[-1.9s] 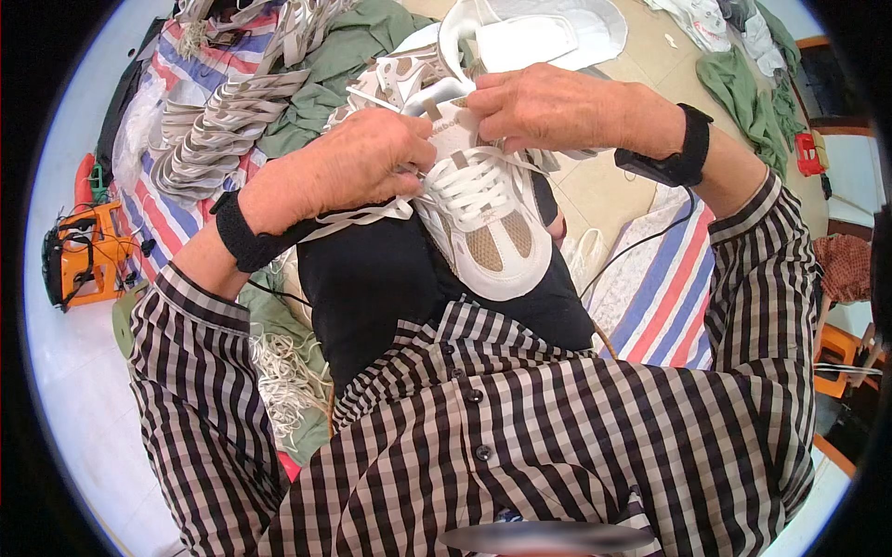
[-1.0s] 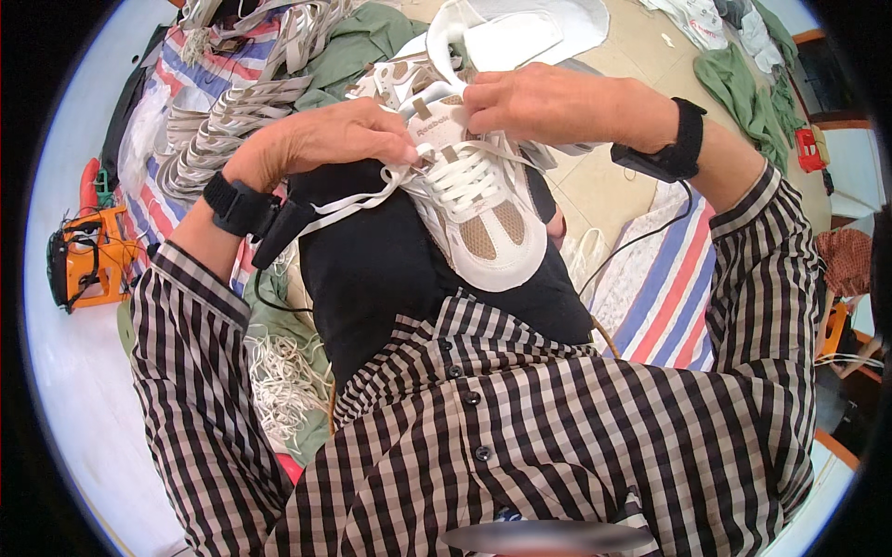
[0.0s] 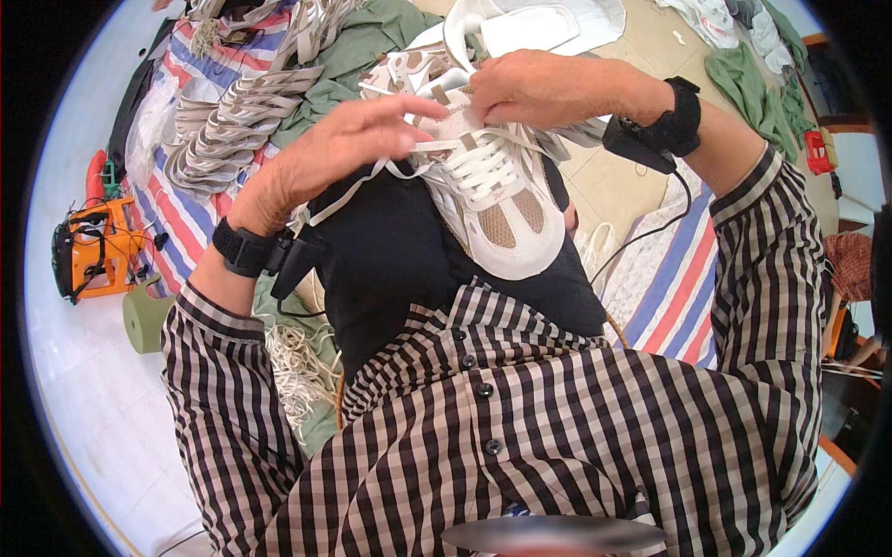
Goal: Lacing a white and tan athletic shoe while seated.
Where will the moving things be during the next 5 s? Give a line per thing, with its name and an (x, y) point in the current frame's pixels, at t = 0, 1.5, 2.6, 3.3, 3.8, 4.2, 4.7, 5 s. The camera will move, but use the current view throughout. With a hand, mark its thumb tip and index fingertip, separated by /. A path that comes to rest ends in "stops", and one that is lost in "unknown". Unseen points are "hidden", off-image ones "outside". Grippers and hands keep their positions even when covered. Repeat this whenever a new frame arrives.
white shoelace: (477, 163) (545, 353) (469, 140) (454, 144) (462, 152) (459, 149) (467, 153) (476, 144)
left hand: (409, 146)/(440, 129) (572, 470)/(598, 464) (381, 164)/(383, 172) (282, 235)/(282, 241) (226, 340)/(232, 345) (227, 229)/(226, 218) (437, 161)/(426, 166) (425, 155)/(422, 159)
right hand: (492, 117)/(481, 117) (281, 358)/(274, 332) (540, 116)/(546, 120) (502, 101)/(503, 98) (497, 115)/(501, 120) (495, 101)/(487, 94) (474, 116)/(479, 108) (542, 61)/(540, 50)

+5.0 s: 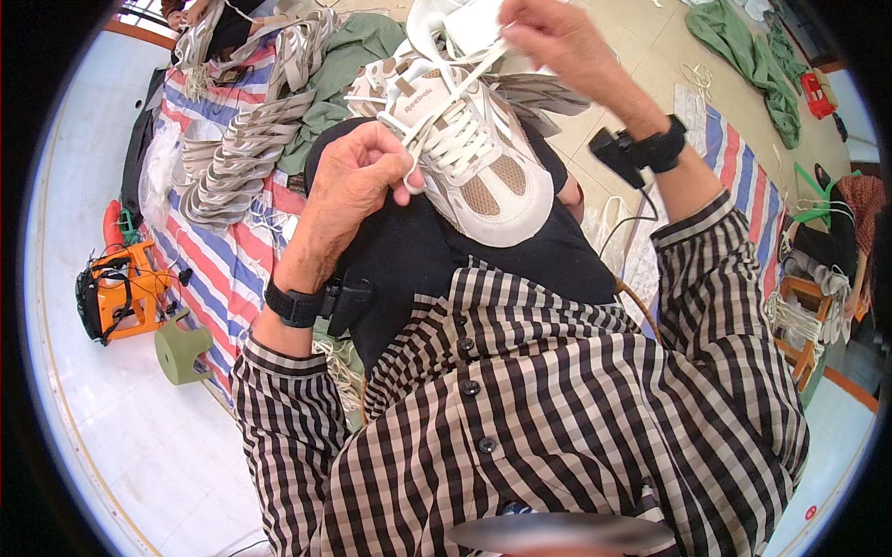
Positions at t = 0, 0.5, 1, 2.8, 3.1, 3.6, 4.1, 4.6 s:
left hand: (403, 151)/(402, 155) (401, 155)/(411, 137) (380, 157)/(380, 150) (260, 257)/(261, 253) (253, 266)/(253, 262) (221, 308)/(221, 301) (220, 318)/(222, 311) (343, 127)/(353, 116)
right hand: (502, 41)/(498, 31) outside outside (630, 18)/(625, 15) (663, 24)/(660, 22) (706, 39)/(696, 33) (733, 90)/(723, 79) (462, 78)/(466, 81)

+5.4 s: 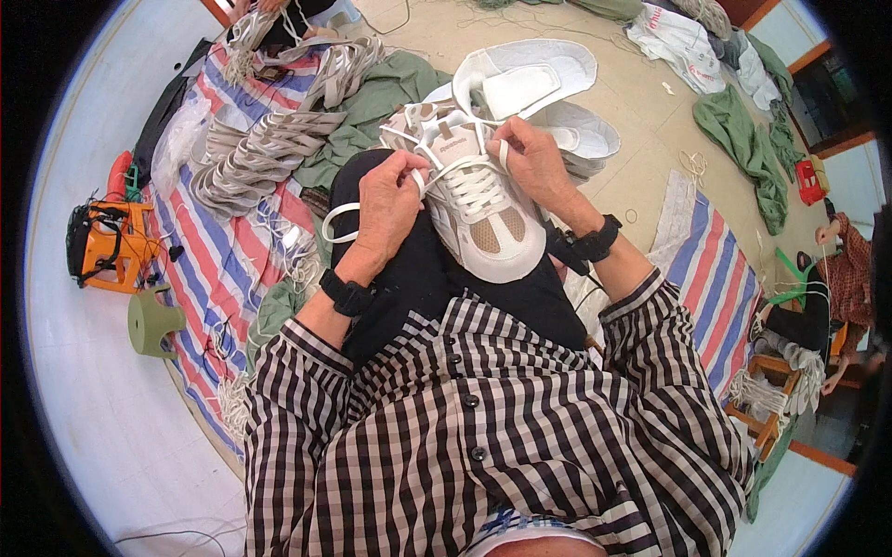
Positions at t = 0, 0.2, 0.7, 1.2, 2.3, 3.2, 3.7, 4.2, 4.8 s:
left hand: (423, 172)/(426, 169) (426, 173)/(429, 171) (427, 168)/(432, 159) (412, 173)/(423, 155) (423, 184)/(432, 171) (470, 263)/(488, 250) (378, 36)/outside (412, 165)/(413, 147) (336, 187)/(342, 184)
right hand: (491, 144)/(500, 145) (492, 144)/(499, 145) (491, 144)/(500, 146) (509, 135)/(503, 135) (508, 158)/(488, 156) (440, 145)/(448, 139) (441, 98)/(438, 99) (497, 148)/(486, 135) (528, 159)/(524, 152)

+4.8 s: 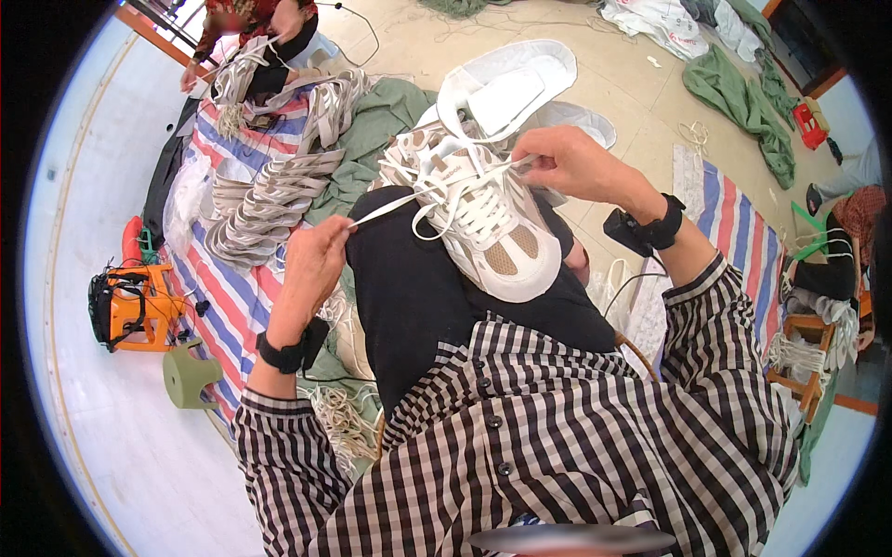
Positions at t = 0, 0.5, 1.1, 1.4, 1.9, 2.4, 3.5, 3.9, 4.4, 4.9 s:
left hand: (344, 231)/(350, 227) (330, 293)/(341, 293) (332, 306)/(344, 308) (332, 300)/(345, 305) (311, 333)/(323, 335) (263, 373)/(277, 386) (430, 339)/(442, 326) (419, 344)/(431, 327) (423, 322)/(435, 297) (418, 316)/(430, 282)
right hand: (526, 170)/(521, 163) (510, 128)/(498, 131) (512, 199)/(505, 190) (530, 180)/(533, 175) (503, 149)/(507, 150) (495, 170)/(507, 171) (422, 187)/(439, 172) (431, 172)/(444, 170) (436, 169)/(431, 170) (446, 143)/(437, 140)

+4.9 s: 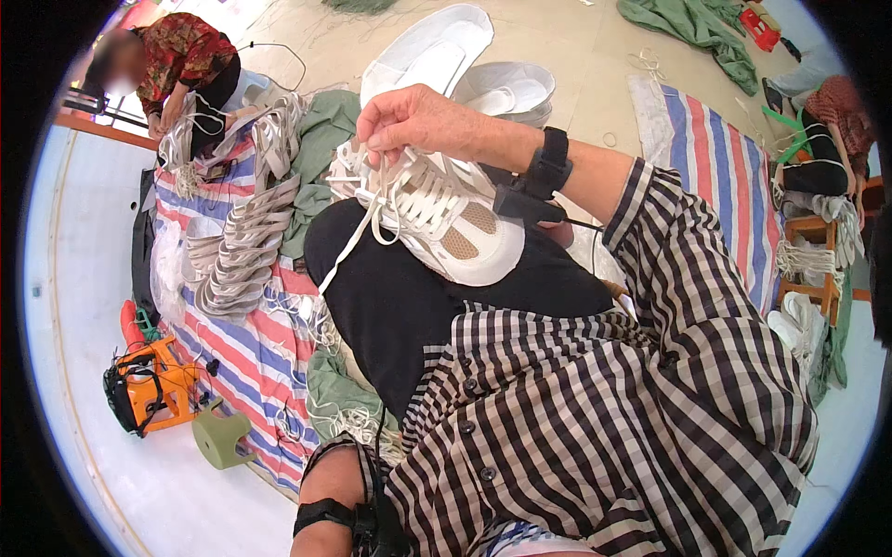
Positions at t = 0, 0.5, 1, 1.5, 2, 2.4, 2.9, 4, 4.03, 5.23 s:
white shoelace: (415, 199) (406, 195) (415, 192) (412, 185) (416, 183) (416, 182) (418, 176) (422, 180) (423, 180) (420, 189)
left hand: (373, 336)/(371, 300) (349, 283)/(334, 240) (382, 236)/(382, 219) (351, 199)/(352, 179) (384, 219)/(385, 199) (352, 220)/(345, 195) (373, 212)/(376, 211) (315, 290)/(314, 287) (312, 297)/(311, 296) (276, 346)/(277, 345)
right hand: (372, 147)/(362, 147) (399, 116)/(383, 114) (427, 124)/(424, 121) (437, 123)/(443, 122) (451, 77)/(459, 79) (483, 73)/(481, 72) (480, 61)/(477, 58) (550, 37)/(546, 37) (554, 37)/(550, 37) (424, 134)/(415, 134)

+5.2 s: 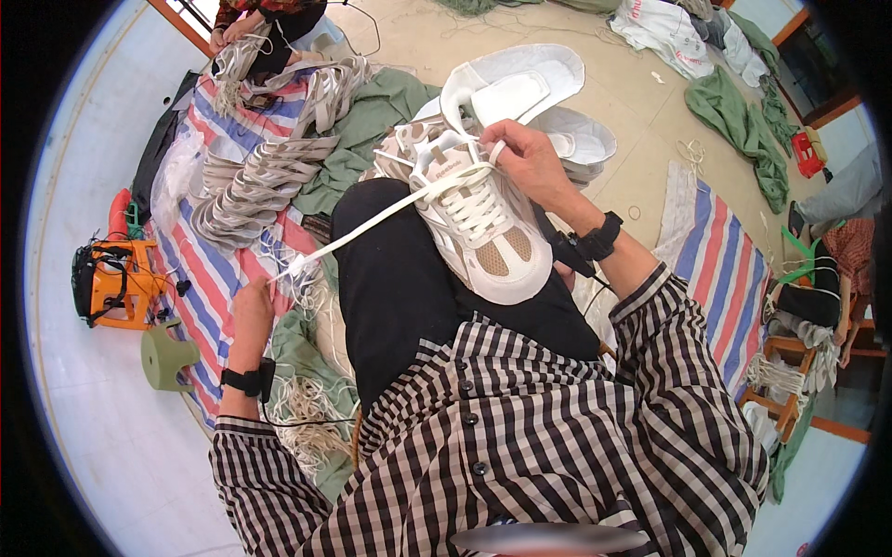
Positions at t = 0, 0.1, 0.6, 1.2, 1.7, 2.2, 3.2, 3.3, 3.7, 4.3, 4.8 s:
white shoelace: (464, 195) (462, 194) (466, 199) (463, 198) (434, 211) (444, 207) (455, 211) (456, 211) (464, 206) (459, 209) (471, 191)
left hand: (264, 289)/(264, 289) (271, 270)/(273, 269) (390, 185)/(396, 182) (394, 184)/(398, 177) (427, 219)/(428, 205) (404, 183)/(407, 184) (425, 191)/(429, 202) (425, 191)/(428, 202) (420, 198)/(429, 207) (402, 184)/(407, 183) (416, 208)/(417, 204)
right hand: (491, 148)/(483, 144) (491, 150)/(487, 150) (488, 154)/(484, 147) (519, 143)/(510, 133) (452, 222)/(451, 212) (458, 181)/(451, 173) (463, 178)/(451, 178) (459, 174)/(448, 173) (441, 172)/(440, 168) (442, 172)/(439, 168) (563, 79)/(566, 78)

